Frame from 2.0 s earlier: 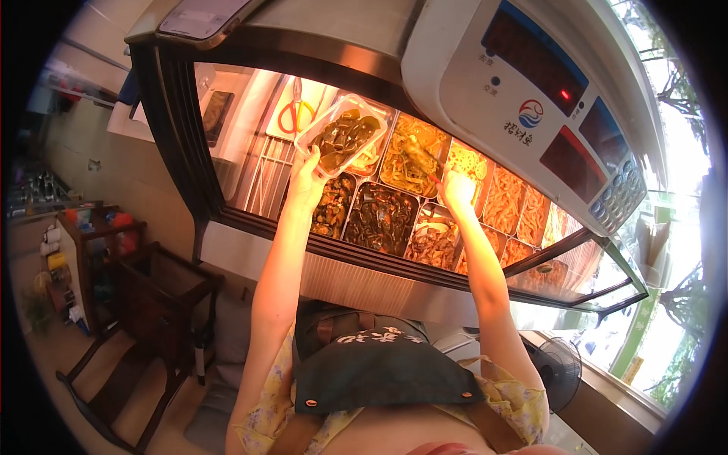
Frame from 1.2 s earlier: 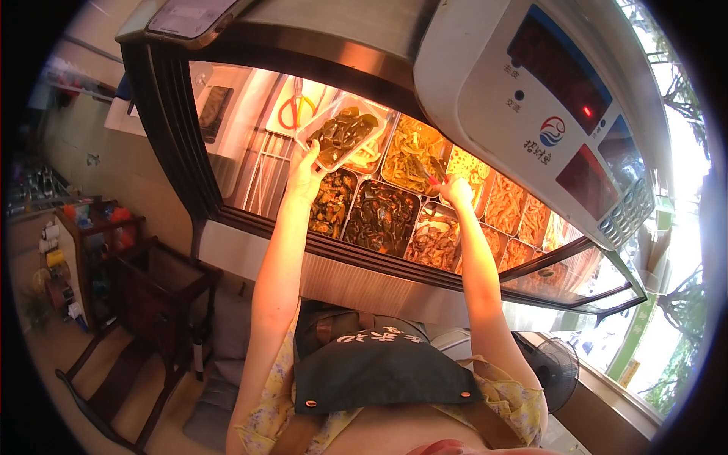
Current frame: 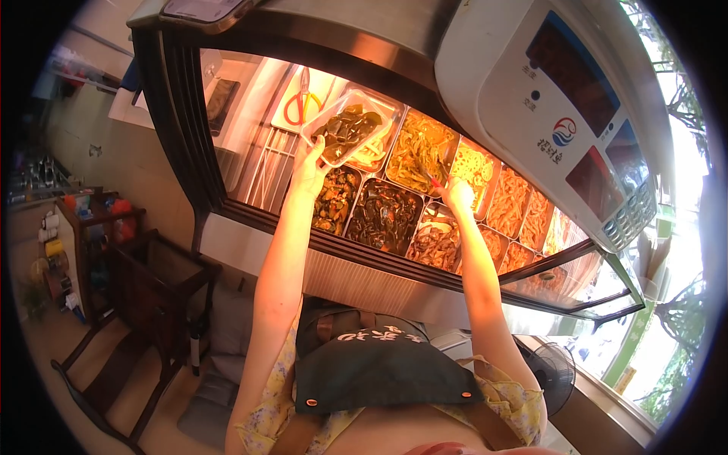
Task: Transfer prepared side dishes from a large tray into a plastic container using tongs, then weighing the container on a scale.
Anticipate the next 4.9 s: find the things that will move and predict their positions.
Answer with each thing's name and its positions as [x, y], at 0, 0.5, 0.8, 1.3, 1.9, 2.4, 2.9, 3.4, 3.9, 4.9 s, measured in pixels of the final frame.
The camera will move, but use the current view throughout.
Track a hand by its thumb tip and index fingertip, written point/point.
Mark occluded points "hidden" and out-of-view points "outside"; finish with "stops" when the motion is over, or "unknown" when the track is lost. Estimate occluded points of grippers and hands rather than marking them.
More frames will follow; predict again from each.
clear plastic food container: [347, 127] [354, 134] [361, 136] [389, 161] [405, 173] [400, 178] [402, 177] [373, 143] [360, 135] [357, 134]
red-handled metal tongs: [431, 179] [456, 173] [472, 170] [457, 176] [432, 186] [428, 201] [439, 206] [483, 196] [444, 193] [442, 184]
bunch of yellow-green vegetable strips: hidden [440, 153] [454, 147] [416, 157] [399, 171] [398, 178] [401, 176] [371, 143] [360, 135] [355, 135]
left hand: [320, 139]/[319, 128] [329, 139]/[322, 128] [340, 133]/[332, 126] [366, 141]/[372, 139] [373, 150]/[385, 147] [377, 156]/[386, 153] [372, 153]/[384, 151] [340, 130]/[358, 127] [323, 124]/[343, 117] [319, 128]/[340, 120]
right hand: [440, 187]/[449, 178] [460, 189]/[468, 177] [478, 191]/[486, 176] [485, 201]/[483, 177] [451, 204]/[448, 184] [437, 212]/[436, 191] [457, 214]/[450, 197] [484, 223]/[496, 199] [449, 208]/[454, 201] [443, 198]/[449, 186]

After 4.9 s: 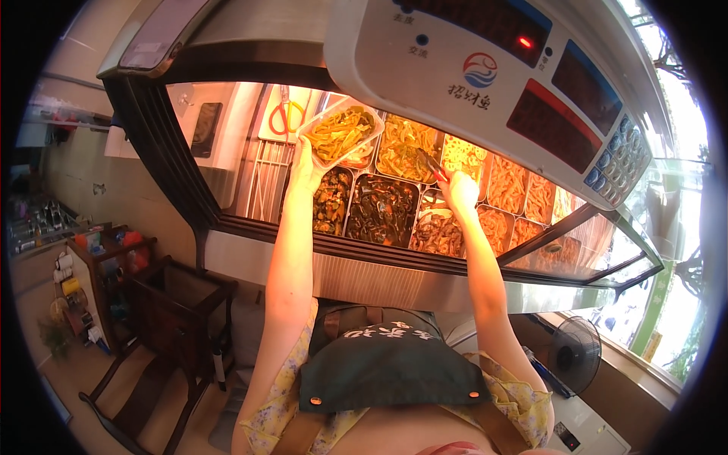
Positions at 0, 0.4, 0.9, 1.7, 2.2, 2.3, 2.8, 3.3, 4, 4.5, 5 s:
clear plastic food container: [340, 133] [341, 133] [344, 132] [345, 131] [352, 137] [348, 135] [354, 140] [350, 145] [351, 151] [340, 160] [334, 166]
red-handled metal tongs: [436, 169] [420, 173] [422, 171] [434, 169] [457, 173] [465, 179] [463, 211] [451, 214] [448, 226] [447, 228] [443, 235]
bunch of yellow-green vegetable strips: [339, 134] [340, 134] [342, 133] [344, 133] [351, 138] [347, 136] [353, 140] [348, 144] [350, 149] [341, 158] hidden
left hand: [301, 133]/[322, 122] [304, 134]/[325, 123] [304, 134]/[324, 121] [311, 133]/[322, 122] [317, 132]/[338, 121] [315, 132]/[336, 121] [319, 134]/[342, 124] [315, 134]/[337, 125] [322, 134]/[344, 125] [326, 131]/[345, 131] [321, 136]/[335, 134]
right hand: [439, 183]/[443, 171] [422, 183]/[429, 176] [423, 180]/[431, 177] [439, 185]/[444, 169] [465, 194]/[473, 176] [471, 199]/[480, 182] [470, 208]/[472, 208] [454, 228]/[454, 220] [455, 236]/[458, 236] [456, 238]/[458, 239] [454, 243]/[454, 242]

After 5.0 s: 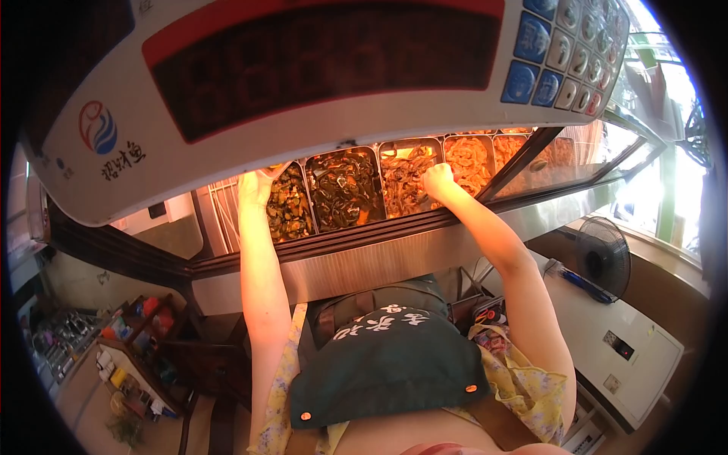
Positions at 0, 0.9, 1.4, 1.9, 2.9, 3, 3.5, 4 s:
red-handled metal tongs: [419, 184] [425, 191] [422, 199] [426, 191] [433, 174] [434, 171] [425, 173] [425, 162]
right hand: [433, 188]/[433, 187] [434, 187]/[436, 187] [429, 207]/[431, 199] [419, 186]/[424, 177] [436, 183]/[448, 175] [433, 181]/[446, 173] [426, 180]/[439, 175] [431, 153]/[434, 154]

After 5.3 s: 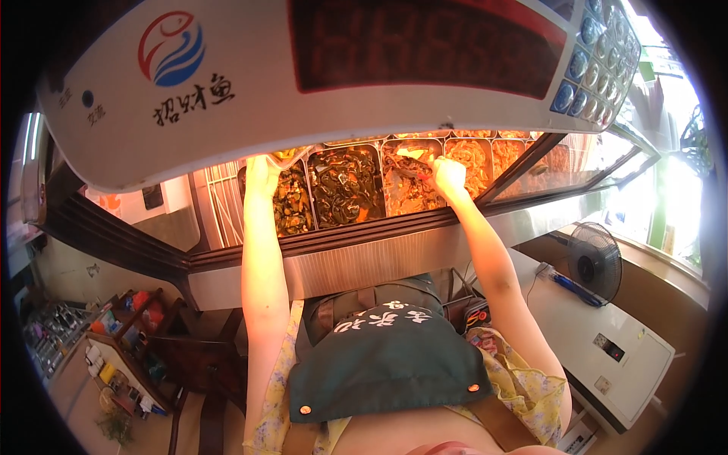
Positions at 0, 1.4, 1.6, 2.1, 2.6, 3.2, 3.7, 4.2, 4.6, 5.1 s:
clear plastic food container: [287, 155] [359, 143] [363, 142] [338, 132] [338, 134] [337, 135] [338, 131] [338, 133] [363, 146] [353, 145]
red-handled metal tongs: [422, 166] [408, 142] [398, 148] [431, 181] [430, 174] [415, 170] [419, 166] [434, 156] [392, 154] [398, 151]
bunch of yellow-green vegetable strips: hidden [346, 156] [347, 155] [319, 144] [320, 144] [317, 145] [319, 144] [320, 146] [338, 144] [328, 144]
bunch of brown meat slices: [404, 166] [366, 137] [365, 139] [345, 127] [346, 129] [344, 131] [344, 126] [343, 129] hidden hidden
bunch of brown meat slices: hidden hidden hidden hidden hidden hidden [400, 160] [403, 148] [366, 149] [356, 145]
left hand: [262, 135]/[274, 121] [328, 134]/[334, 119] [332, 136]/[334, 120] [305, 132]/[307, 118] [304, 133]/[307, 120] [299, 133]/[304, 122] [297, 134]/[301, 123] [303, 132]/[304, 122] [326, 132]/[339, 122] [316, 128]/[337, 124]
right hand: [427, 176]/[434, 169] [430, 158]/[420, 131] [420, 162]/[413, 138] [436, 190]/[449, 176] [436, 182]/[445, 177] [418, 186]/[435, 175] [423, 176]/[433, 172] [452, 171]/[454, 159] [415, 164]/[405, 138] [434, 171]/[424, 143]

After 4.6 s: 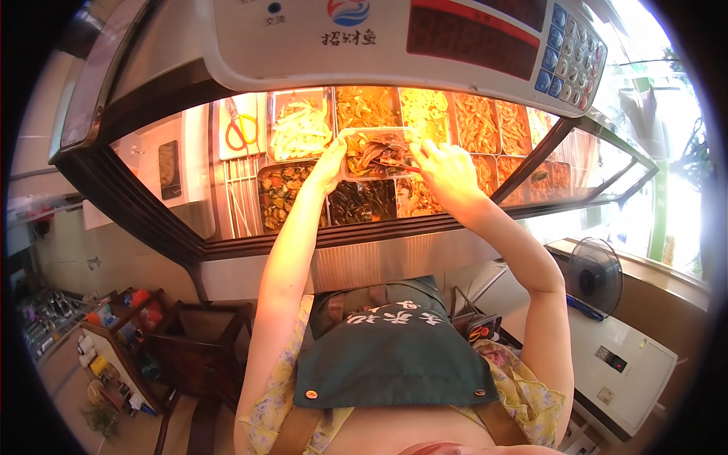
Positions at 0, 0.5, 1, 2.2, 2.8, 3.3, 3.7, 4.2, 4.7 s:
clear plastic food container: [379, 154] [369, 152] [375, 152] [360, 146] [349, 144] [345, 142] [348, 140] [344, 143] hidden
red-handled metal tongs: [407, 159] [413, 157] [406, 166] [429, 185] [419, 172] [423, 172] [428, 174] [446, 145] [431, 172]
bunch of brown meat slices: [383, 154] [373, 153] [376, 152] [362, 145] [352, 143] [347, 141] [350, 138] [347, 140] hidden
left hand: [346, 138]/[358, 131] [337, 134]/[356, 133] [341, 138]/[357, 134] [324, 140]/[330, 130] [314, 138]/[323, 130] [311, 138]/[321, 130] [312, 136]/[322, 128] [306, 135]/[318, 127] [302, 133]/[315, 128]
right hand: [428, 169]/[419, 145] [444, 176]/[436, 150] [440, 179]/[428, 160] [437, 194]/[445, 187] [428, 178]/[434, 173] [434, 178]/[441, 177] [443, 184]/[449, 179] [444, 157]/[453, 152] [430, 149]/[427, 157]

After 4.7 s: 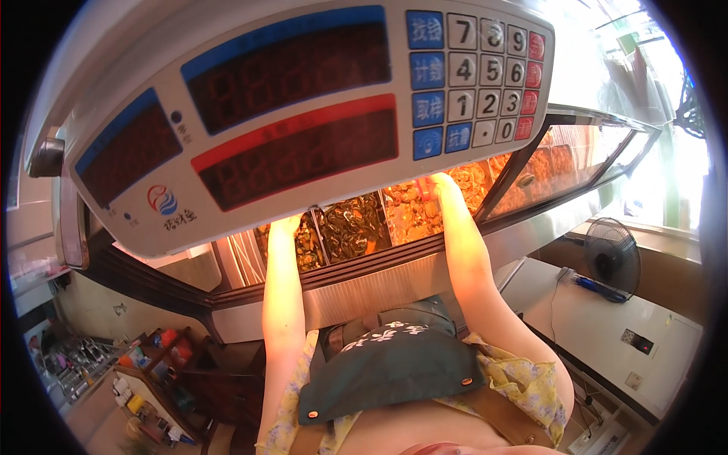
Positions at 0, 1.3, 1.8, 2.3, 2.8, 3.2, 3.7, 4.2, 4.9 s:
clear plastic food container: hidden hidden hidden hidden [327, 187] [336, 176] [339, 175] [338, 175] [317, 191]
red-handled metal tongs: [425, 185] hidden hidden hidden [418, 184] [391, 172] [396, 170] [375, 181] [431, 162]
bunch of lotus root slices: hidden hidden hidden hidden hidden [336, 172] [338, 171] [331, 174] [318, 188]
left hand: [285, 174]/[299, 164] [296, 172]/[310, 162] [293, 170]/[309, 164] [294, 174]/[306, 166] [301, 170]/[313, 162] [297, 169]/[322, 159] [302, 170]/[323, 159] [303, 171]/[318, 158] [292, 169]/[312, 165]
right hand: [420, 162]/[419, 170] [430, 165]/[442, 151] [437, 160]/[446, 147] [435, 160]/[442, 147] [413, 182]/[409, 170] [401, 186]/[397, 178] [413, 189]/[414, 161] [393, 199]/[389, 178] [427, 165]/[436, 161]

